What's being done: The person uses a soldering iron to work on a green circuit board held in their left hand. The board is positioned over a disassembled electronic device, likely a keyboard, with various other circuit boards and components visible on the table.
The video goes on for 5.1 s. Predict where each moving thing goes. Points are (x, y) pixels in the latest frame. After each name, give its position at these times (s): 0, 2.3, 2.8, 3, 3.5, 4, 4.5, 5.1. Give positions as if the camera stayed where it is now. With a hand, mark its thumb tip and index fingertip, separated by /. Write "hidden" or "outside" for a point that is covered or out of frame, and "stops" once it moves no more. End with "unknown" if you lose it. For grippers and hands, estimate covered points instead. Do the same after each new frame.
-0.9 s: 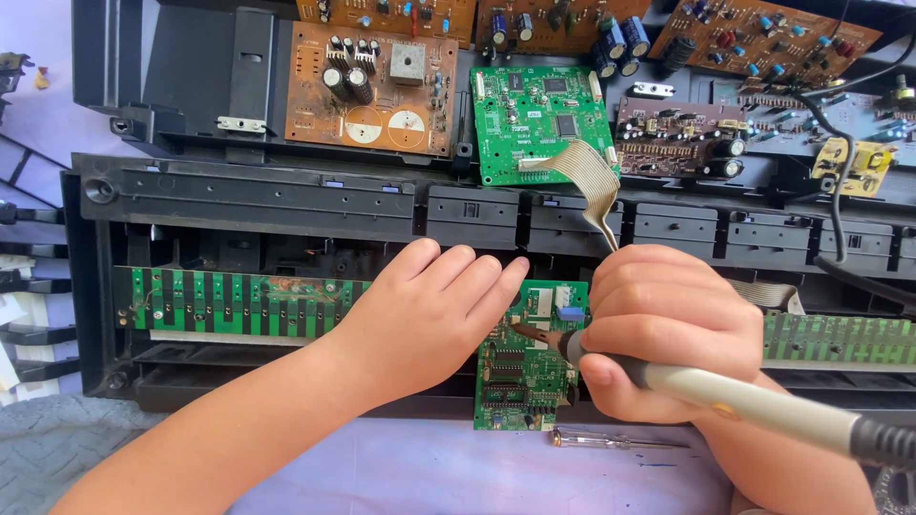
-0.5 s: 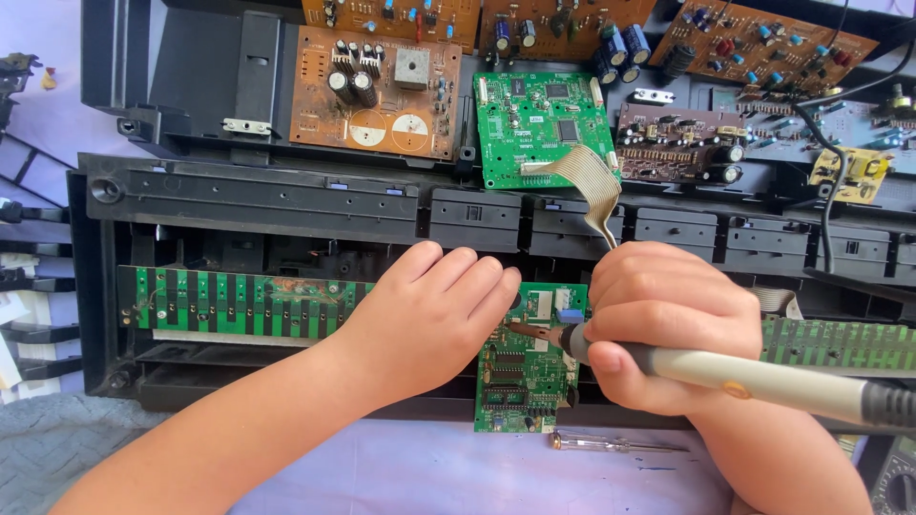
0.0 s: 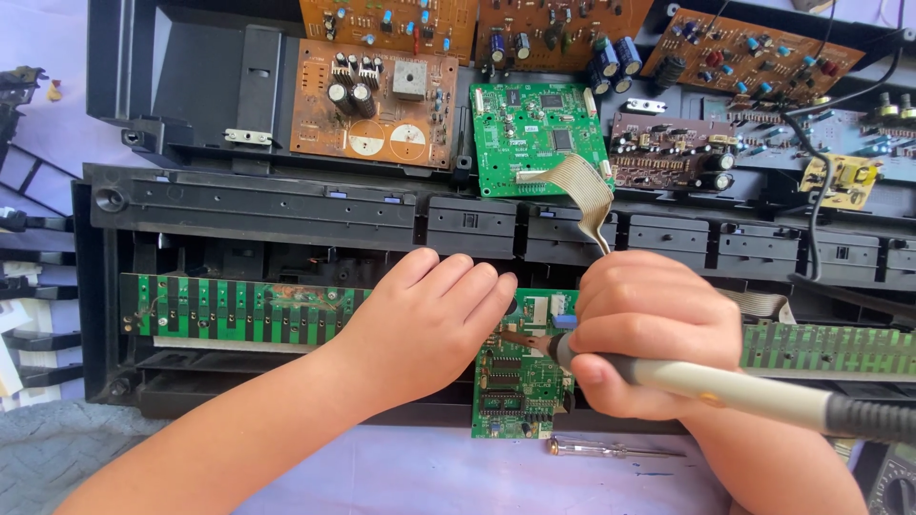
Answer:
white and grey soldering iron: (673, 378) (637, 376) (623, 395) (619, 399) (635, 393) (640, 382) (632, 379) (616, 419)
green circuit board with white connectors and blue part: (522, 365) (495, 381) (495, 381) (495, 381) (495, 381) (499, 397) (504, 378) (500, 379)
right hand: (578, 355)/(573, 347) (576, 353)/(576, 351) (524, 369)/(530, 358) (520, 373)/(526, 361) (537, 369)/(534, 352) (534, 362)/(538, 355) (531, 358)/(535, 348) (524, 388)/(530, 368)

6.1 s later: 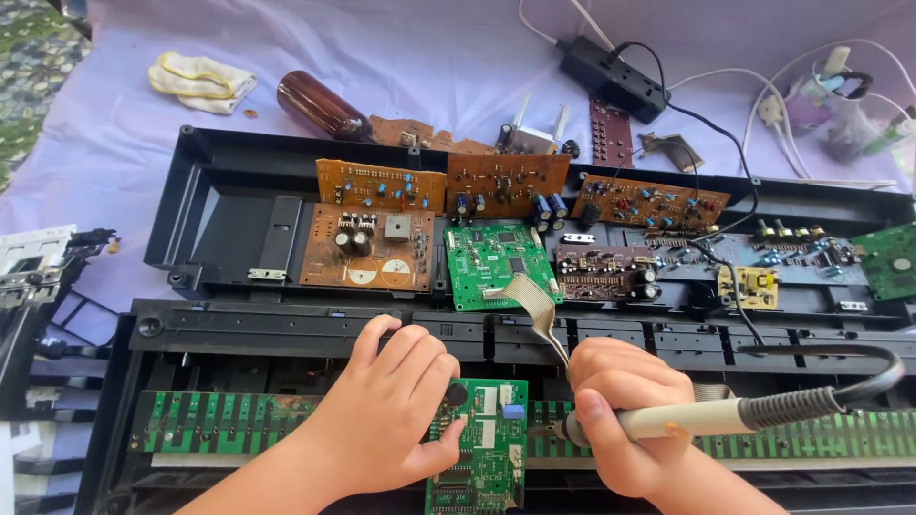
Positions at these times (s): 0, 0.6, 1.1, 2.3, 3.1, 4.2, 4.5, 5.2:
white and grey soldering iron: (661, 422) (656, 373) (639, 399) (609, 407) (608, 415) (606, 422) (609, 430) (606, 448)
green circuit board with white connectors and blue part: (479, 451) (451, 450) (444, 427) (441, 419) stops
left hand: (459, 426)/(445, 379) (427, 413)/(421, 378) (429, 380)/(417, 347) (421, 376)/(421, 344) stops
right hand: (584, 392)/(593, 426) (594, 350)/(595, 391) (584, 379)/(578, 413) (555, 383)/(551, 407) (563, 384)/(560, 410) (554, 396)/(554, 420) (562, 402)/(559, 423) (554, 426)/(554, 439)

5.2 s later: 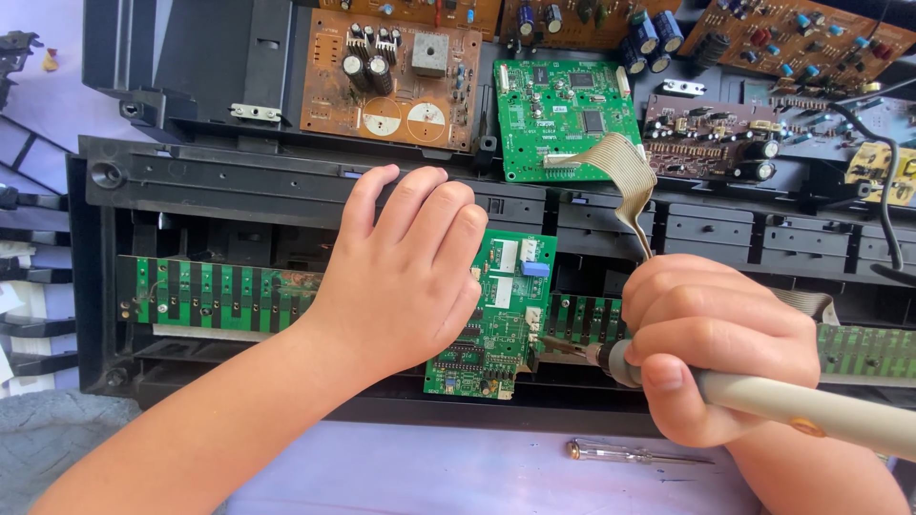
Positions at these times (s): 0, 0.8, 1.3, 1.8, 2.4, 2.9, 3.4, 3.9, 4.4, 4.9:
white and grey soldering iron: (727, 392) (735, 392) (708, 369) (745, 409) (687, 408) (677, 413) (698, 416) (676, 423) (678, 423) (690, 428)
right hand: (657, 358)/(638, 362) (672, 359)/(648, 361) (630, 344)/(620, 356) (699, 416)/(643, 366) (601, 408)/(579, 373) (585, 401)/(569, 378) (614, 381)/(604, 383) (590, 420)/(567, 389) (591, 402)/(575, 383) (603, 397)/(589, 385)

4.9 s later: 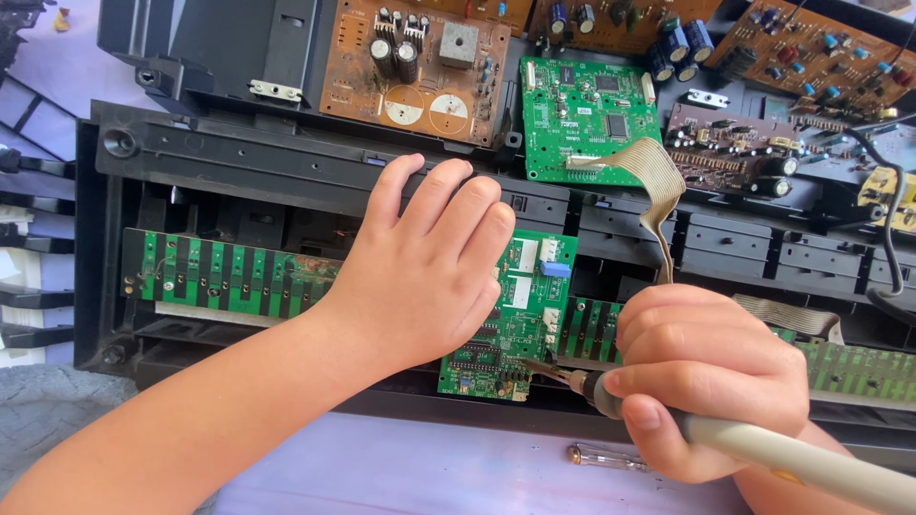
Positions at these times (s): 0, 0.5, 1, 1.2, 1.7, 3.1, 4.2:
white and grey soldering iron: (720, 436) (715, 435) (710, 437) (721, 430) (711, 440) (750, 429) (747, 430)

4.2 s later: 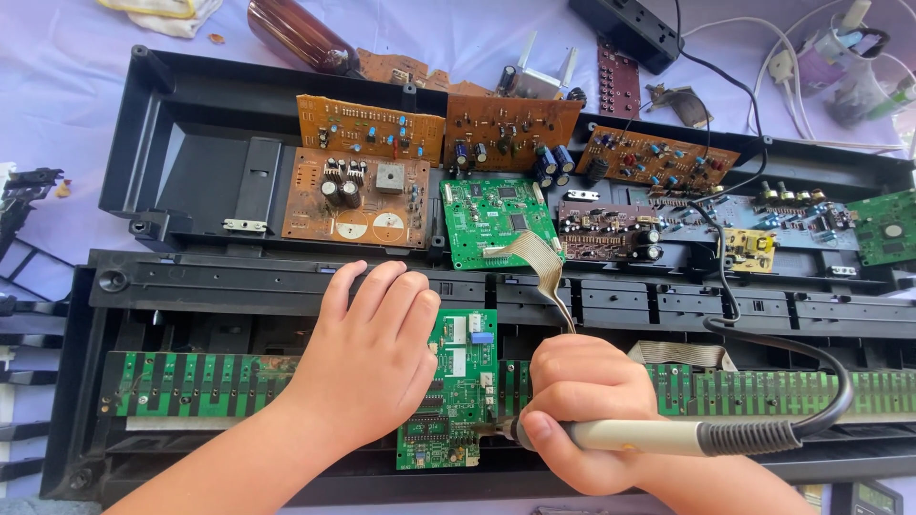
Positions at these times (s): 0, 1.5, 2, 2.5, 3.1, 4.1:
white and grey soldering iron: (618, 435) (604, 442) (596, 441) (599, 449) (604, 401) (578, 475)
right hand: (530, 416)/(538, 429) (526, 431)/(526, 434) (521, 428)/(517, 430) (528, 430)/(525, 433) (518, 388)/(529, 416) (511, 479)/(508, 459)

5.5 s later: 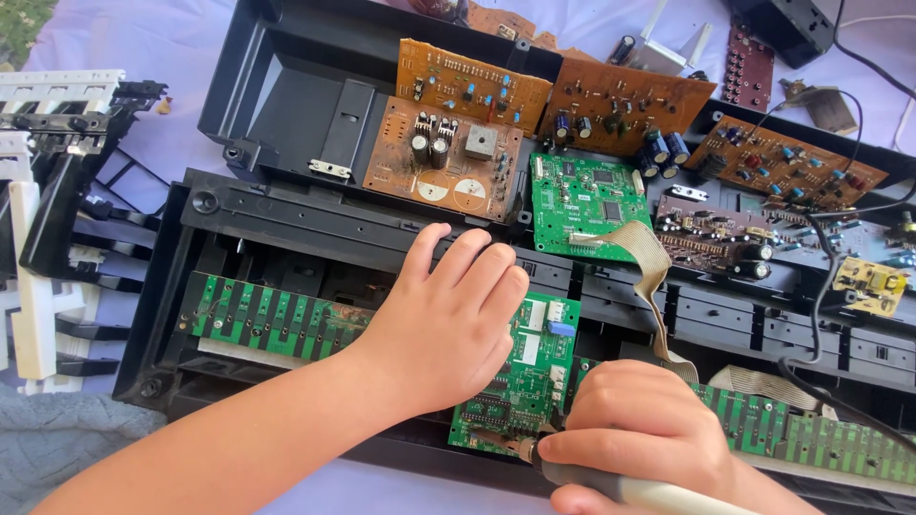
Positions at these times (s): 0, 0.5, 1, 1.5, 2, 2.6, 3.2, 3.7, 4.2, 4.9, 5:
white and grey soldering iron: (644, 494) (658, 504) (649, 500) (634, 503) (589, 500) (547, 497) (557, 494) (557, 492) (557, 493) (586, 492) (586, 504)
right hand: (556, 498)/(540, 451) (573, 492)/(560, 458) (563, 493)/(549, 453) (576, 504)/(556, 466) (555, 483)/(542, 470) (528, 494)/(583, 496) (537, 501)/(584, 491) (543, 498)/(554, 490) (543, 501)/(552, 493) (555, 509)/(552, 485) outside/(548, 487)

